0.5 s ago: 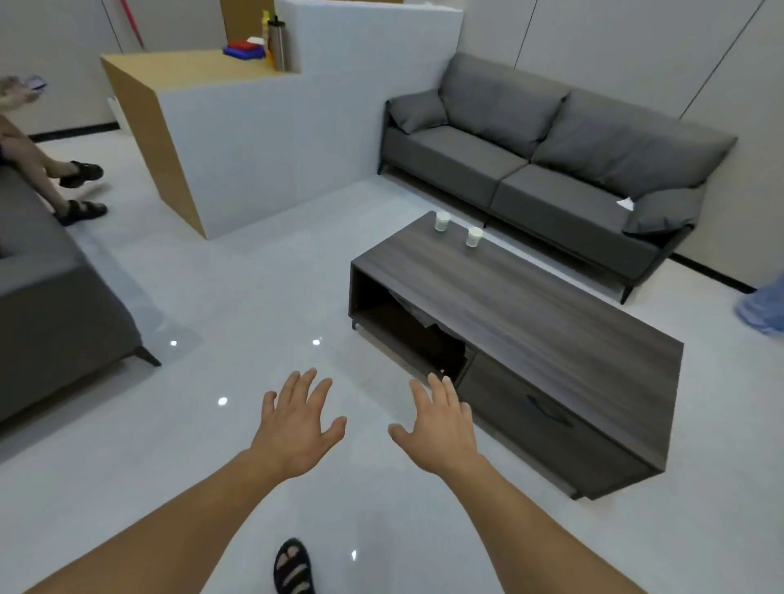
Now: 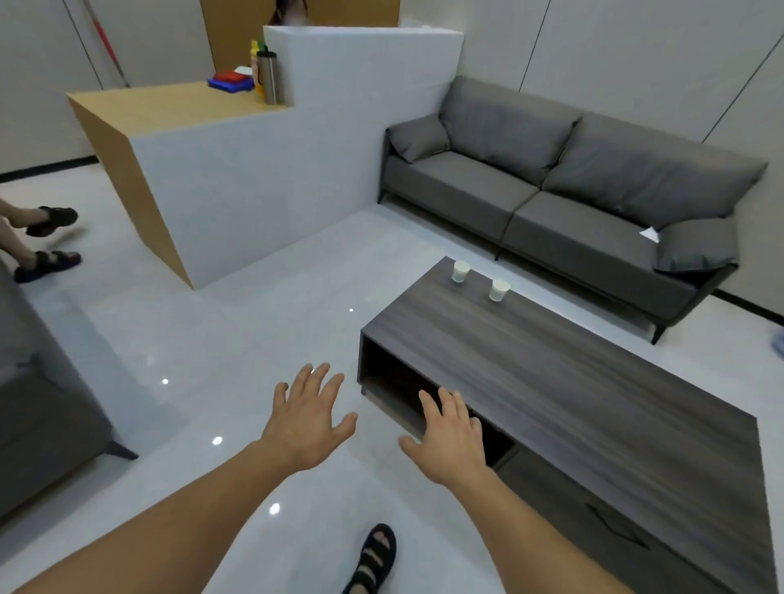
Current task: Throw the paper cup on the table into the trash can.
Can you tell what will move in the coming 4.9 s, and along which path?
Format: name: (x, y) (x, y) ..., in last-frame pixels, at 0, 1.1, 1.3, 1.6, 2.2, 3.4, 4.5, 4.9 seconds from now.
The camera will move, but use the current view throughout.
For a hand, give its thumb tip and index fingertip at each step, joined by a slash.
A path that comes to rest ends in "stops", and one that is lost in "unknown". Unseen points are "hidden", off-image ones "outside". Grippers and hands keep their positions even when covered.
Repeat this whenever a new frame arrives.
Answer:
white paper cup: (461, 271) (461, 271) (461, 271) (461, 271) (461, 271) (449, 267) (453, 317) (473, 396)
white paper cup: (499, 290) (499, 290) (499, 290) (499, 290) (499, 290) (472, 284) (420, 337) (415, 426)
left hand: (352, 408)/(338, 368) (400, 231)/(403, 219) (419, 229)/(423, 217) (432, 232)/(439, 221) (438, 248)/(449, 243) (452, 255)/(461, 253) (430, 296)/(465, 295) (448, 370)/(495, 378)
right hand: (402, 432)/(426, 385) (422, 250)/(448, 247) (439, 244)/(465, 244) (452, 243)/(475, 242) (452, 258)/(472, 256) (467, 281)/(483, 281) (414, 325)/(443, 339) (409, 407)/(439, 439)

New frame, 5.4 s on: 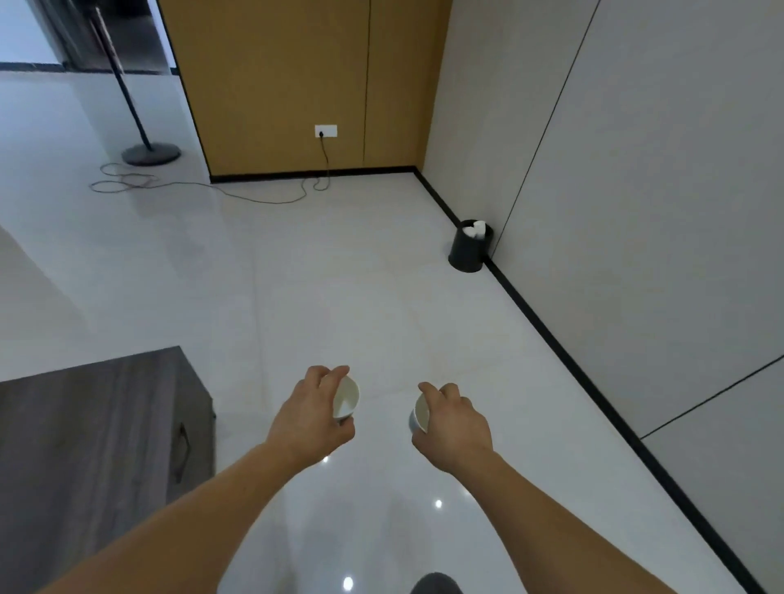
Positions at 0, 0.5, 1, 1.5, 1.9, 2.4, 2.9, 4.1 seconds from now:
white paper cup: (344, 398) (421, 265) (448, 199) (476, 163) (481, 153) (478, 165) (473, 217) (471, 228)
white paper cup: (420, 415) (471, 272) (482, 204) (504, 169) (507, 154) (499, 165) (479, 208) (479, 226)
left hand: (352, 415)/(344, 364) (429, 270)/(422, 241) (452, 200)/(450, 181) (481, 165)/(478, 148) (485, 155)/(480, 143) (484, 167)/(476, 159) (478, 218)/(468, 212) (476, 230)/(467, 224)
right hand: (416, 428)/(422, 383) (469, 279)/(474, 254) (479, 208)/(486, 192) (502, 172)/(508, 161) (505, 157)/(509, 148) (497, 167)/(500, 161) (478, 210)/(477, 204) (478, 232)/(478, 218)

